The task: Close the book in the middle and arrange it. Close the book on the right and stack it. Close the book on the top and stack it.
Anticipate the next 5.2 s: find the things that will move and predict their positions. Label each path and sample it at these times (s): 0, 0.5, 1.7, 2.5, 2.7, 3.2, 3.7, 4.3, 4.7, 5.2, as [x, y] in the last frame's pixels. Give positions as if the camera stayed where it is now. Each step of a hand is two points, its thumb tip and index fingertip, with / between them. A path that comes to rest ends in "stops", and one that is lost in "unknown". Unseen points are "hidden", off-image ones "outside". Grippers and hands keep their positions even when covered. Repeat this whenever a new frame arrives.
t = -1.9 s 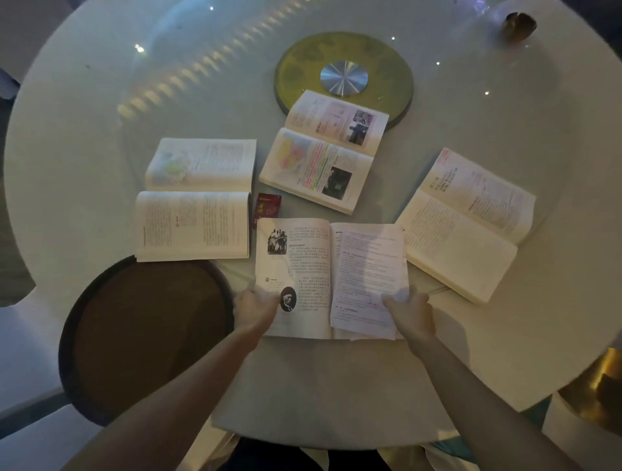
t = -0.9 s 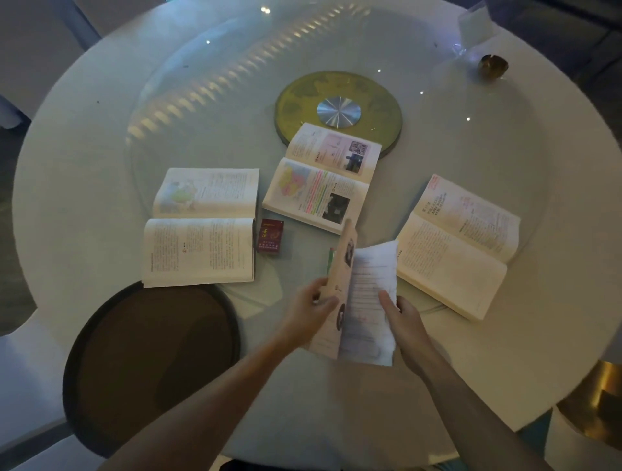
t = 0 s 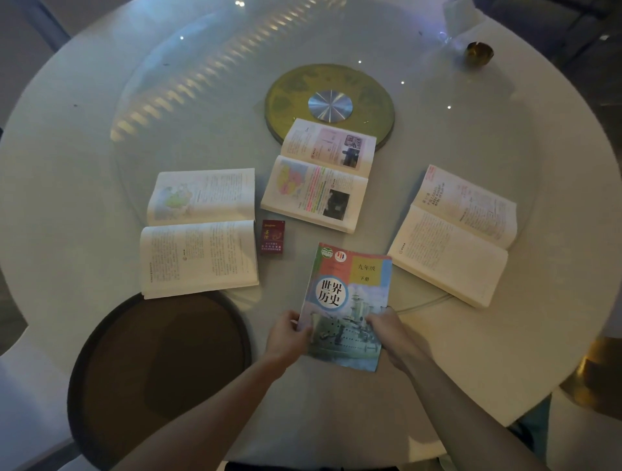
World History textbook with blue illustrated cover: [345, 307] [338, 305] [319, 303] [319, 303] [319, 303] [319, 303] [319, 303] hidden hidden hidden
Chinese History textbook with golden-brown cover: [456, 234] [456, 234] [448, 253] [456, 239] [449, 239] [444, 255] [396, 276] [336, 303] stops
left hand: [309, 323]/[303, 328] [306, 336]/[297, 334] [398, 260]/[389, 260] [451, 254]/[443, 264] [453, 254]/[451, 261] [428, 251]/[424, 253] [368, 267]/[368, 260] [305, 309]/[298, 297] [300, 277]/[293, 270] [293, 190]/[274, 178]
right hand: [368, 322]/[364, 322] [367, 305]/[371, 316] [484, 314]/[480, 304] [507, 247]/[500, 260] [505, 255]/[509, 243] [490, 275]/[488, 286] [434, 290]/[427, 288] [372, 311]/[370, 305] [372, 283]/[372, 282] [358, 200]/[360, 204]

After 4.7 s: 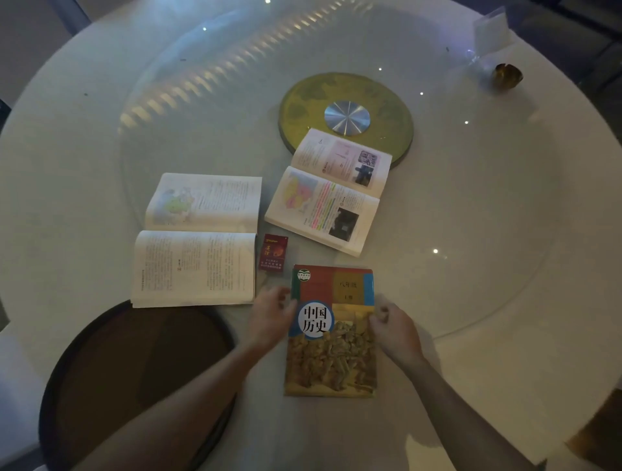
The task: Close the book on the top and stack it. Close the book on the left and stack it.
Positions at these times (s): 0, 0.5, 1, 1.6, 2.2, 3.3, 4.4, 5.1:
Chinese History textbook with horses on cover: [329, 189] [334, 189] [354, 196] [429, 274] [445, 285] [443, 310] [325, 330] [325, 330]
left hand: [298, 301]/[291, 292] [300, 206]/[281, 190] [311, 196]/[305, 197] [385, 265]/[383, 266] [405, 265]/[400, 276] [411, 290]/[407, 285] [262, 309]/[256, 310] [144, 268]/[133, 274]
right hand: [373, 315]/[374, 312] [367, 224]/[369, 228] [394, 223]/[388, 221] [486, 318]/[478, 312] [505, 312]/[487, 313] [474, 338]/[465, 339] [353, 321]/[360, 319] [244, 279]/[250, 280]

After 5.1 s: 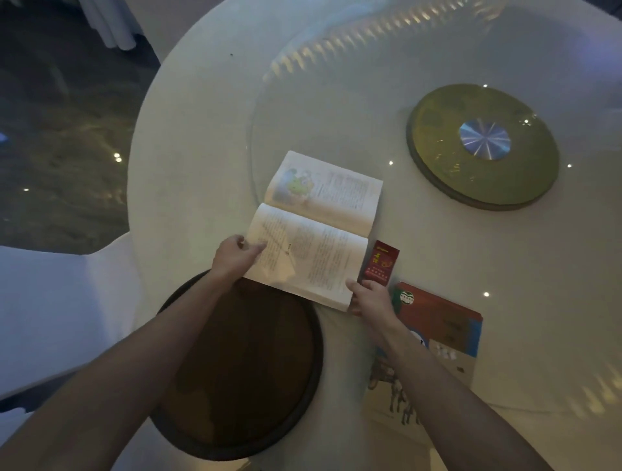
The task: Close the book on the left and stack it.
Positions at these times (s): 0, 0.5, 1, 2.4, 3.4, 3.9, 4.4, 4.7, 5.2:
World History book with plain tan, pink and blue cover: [313, 228] [308, 257] [314, 230] [294, 217] [424, 357] [423, 363] [428, 366] [429, 365] [440, 337]
left hand: [263, 241]/[246, 241] [248, 265]/[247, 271] [244, 215]/[259, 228] [274, 207]/[268, 203] [401, 340]/[395, 329] [397, 374]/[390, 364] [392, 372]/[391, 365] [406, 368]/[393, 356] [406, 328]/[407, 324]
right hand: [350, 281]/[351, 282] [369, 295]/[373, 281] [384, 215]/[364, 224] [332, 239]/[337, 246] [470, 379]/[462, 370] [467, 394]/[463, 389] [471, 396]/[464, 399] [470, 396]/[463, 394] [475, 359]/[466, 365]

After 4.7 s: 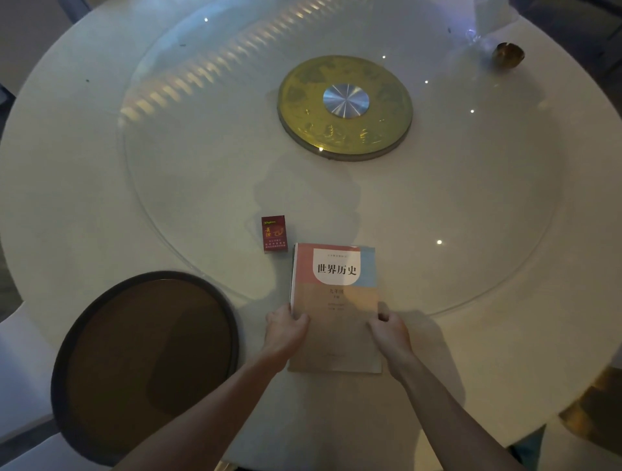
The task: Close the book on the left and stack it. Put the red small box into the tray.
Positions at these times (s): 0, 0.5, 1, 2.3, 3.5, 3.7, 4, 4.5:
World History book with plain tan, pink and blue cover: [335, 307] [340, 281] [340, 254] [336, 251] stops
small red box: [274, 233] [274, 233] [274, 233] [274, 233] [274, 233] [270, 233] [231, 255] [168, 347]
left hand: [305, 314]/[300, 310] [302, 281]/[306, 278] [303, 260]/[307, 266] [311, 299]/[298, 286] [254, 230]/[248, 231] [256, 234]/[257, 234] [219, 250]/[215, 250] [149, 349]/[147, 341]
right hand: [369, 319]/[366, 321] [367, 287]/[364, 295] [379, 264]/[379, 275] [357, 307]/[372, 292] [285, 216]/[288, 216] [271, 227]/[272, 230] [233, 250]/[232, 246] [159, 342]/[176, 330]

